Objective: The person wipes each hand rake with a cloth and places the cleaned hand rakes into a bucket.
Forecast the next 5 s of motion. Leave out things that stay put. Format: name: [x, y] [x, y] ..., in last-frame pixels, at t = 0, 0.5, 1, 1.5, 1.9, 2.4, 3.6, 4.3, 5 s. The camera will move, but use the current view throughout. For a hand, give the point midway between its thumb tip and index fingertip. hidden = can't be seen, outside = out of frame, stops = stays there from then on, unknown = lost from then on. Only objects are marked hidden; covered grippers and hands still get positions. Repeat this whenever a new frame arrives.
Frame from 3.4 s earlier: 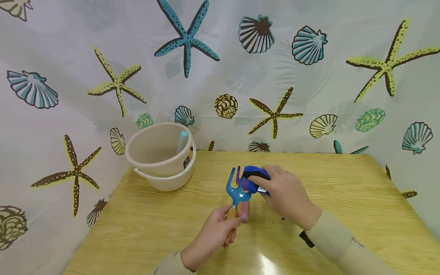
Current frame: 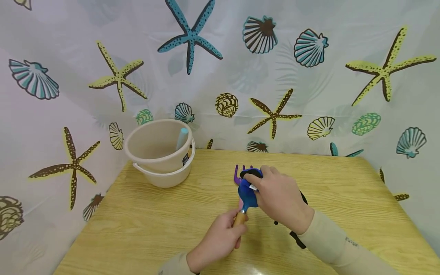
blue hand rake with wooden handle: [245, 209] [248, 215] [244, 214] [249, 219] [250, 219] [249, 219] [239, 208] [237, 200] [244, 209]
blue and black cloth: [250, 184] [252, 199] [253, 195] [257, 205] [256, 206] [256, 206] [255, 208] [265, 165] [251, 193]
left hand: [248, 218] [252, 220] [250, 220] [253, 225] [253, 227] [254, 228] [246, 213] [243, 211] [250, 217]
right hand: [248, 183] [246, 197] [247, 189] [251, 202] [254, 203] [253, 201] [250, 201] [262, 169] [249, 186]

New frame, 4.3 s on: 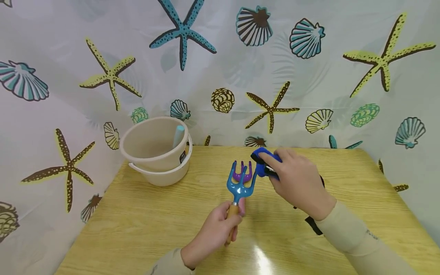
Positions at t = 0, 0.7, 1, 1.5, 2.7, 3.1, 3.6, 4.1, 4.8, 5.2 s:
blue hand rake with wooden handle: [236, 199] [244, 208] [243, 206] [237, 204] [235, 200] [237, 202] [238, 198] [241, 205] [238, 209] [241, 209]
blue and black cloth: [264, 163] [250, 191] [253, 172] [246, 190] [248, 187] [249, 189] [247, 176] [247, 188] [246, 193] [249, 194]
left hand: [243, 210] [250, 216] [248, 216] [244, 212] [244, 208] [244, 210] [246, 209] [248, 213] stops
right hand: [260, 166] [248, 185] [253, 173] [242, 189] [243, 182] [246, 187] [248, 176] [245, 183] [242, 185] [246, 188]

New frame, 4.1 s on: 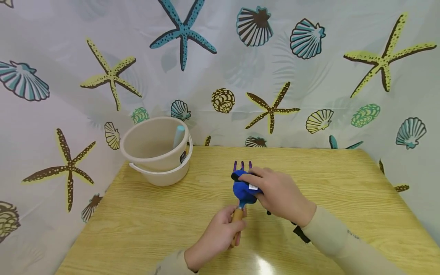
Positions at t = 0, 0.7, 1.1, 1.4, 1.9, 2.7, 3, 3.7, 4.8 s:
blue hand rake with wooden handle: [241, 205] [238, 209] [242, 209] [245, 207] [241, 213] [242, 210] [236, 204] [234, 196] [240, 201]
blue and black cloth: [247, 188] [246, 193] [249, 194] [247, 186] [251, 200] [243, 195] [253, 202] [260, 177] [255, 179]
left hand: [248, 213] [247, 211] [249, 213] [250, 212] [248, 215] [247, 213] [244, 209] [242, 205] [246, 210]
right hand: [245, 184] [242, 186] [246, 188] [248, 178] [248, 195] [242, 188] [250, 195] [264, 171] [252, 175]

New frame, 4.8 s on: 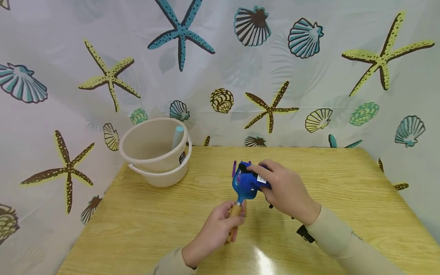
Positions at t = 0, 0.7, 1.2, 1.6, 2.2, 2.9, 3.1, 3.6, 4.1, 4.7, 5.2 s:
blue hand rake with wooden handle: [239, 201] [241, 202] [240, 200] [241, 201] [241, 203] [245, 204] [245, 204] [248, 206] [245, 204] [246, 206] [243, 202]
blue and black cloth: [254, 179] [249, 181] [258, 168] [253, 177] [247, 185] [253, 169] [248, 177] [248, 180] [254, 159] [244, 176] [253, 168]
right hand: [252, 175] [248, 177] [256, 167] [255, 175] [249, 179] [255, 168] [250, 175] [249, 176] [255, 160] [246, 173] [254, 166]

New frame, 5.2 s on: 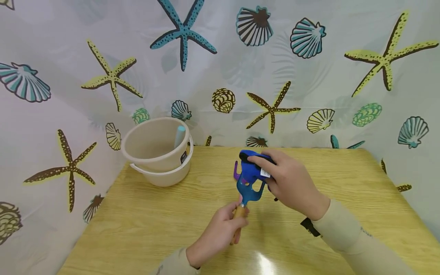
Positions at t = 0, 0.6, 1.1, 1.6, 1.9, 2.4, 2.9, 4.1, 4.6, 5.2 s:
blue and black cloth: [254, 168] [254, 189] [251, 195] [262, 192] [259, 181] [255, 182] [263, 177] [255, 187] [265, 165] [271, 158]
right hand: [255, 166] [257, 185] [253, 191] [263, 189] [259, 181] [255, 191] [259, 185] [254, 187] [263, 170] [268, 164]

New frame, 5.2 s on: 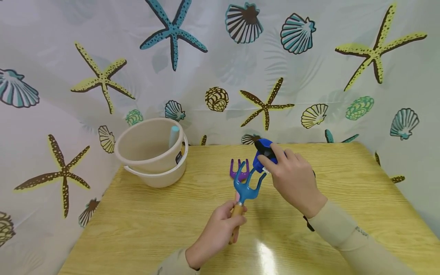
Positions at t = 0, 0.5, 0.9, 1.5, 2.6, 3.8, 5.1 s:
blue and black cloth: [265, 155] [249, 168] [260, 154] [257, 170] [257, 168] [254, 180] [260, 178]
left hand: [247, 210] [251, 213] [247, 212] [247, 210] [247, 211] [238, 197] [242, 200]
right hand: [262, 161] [249, 171] [258, 160] [261, 171] [260, 170] [245, 165] [250, 170]

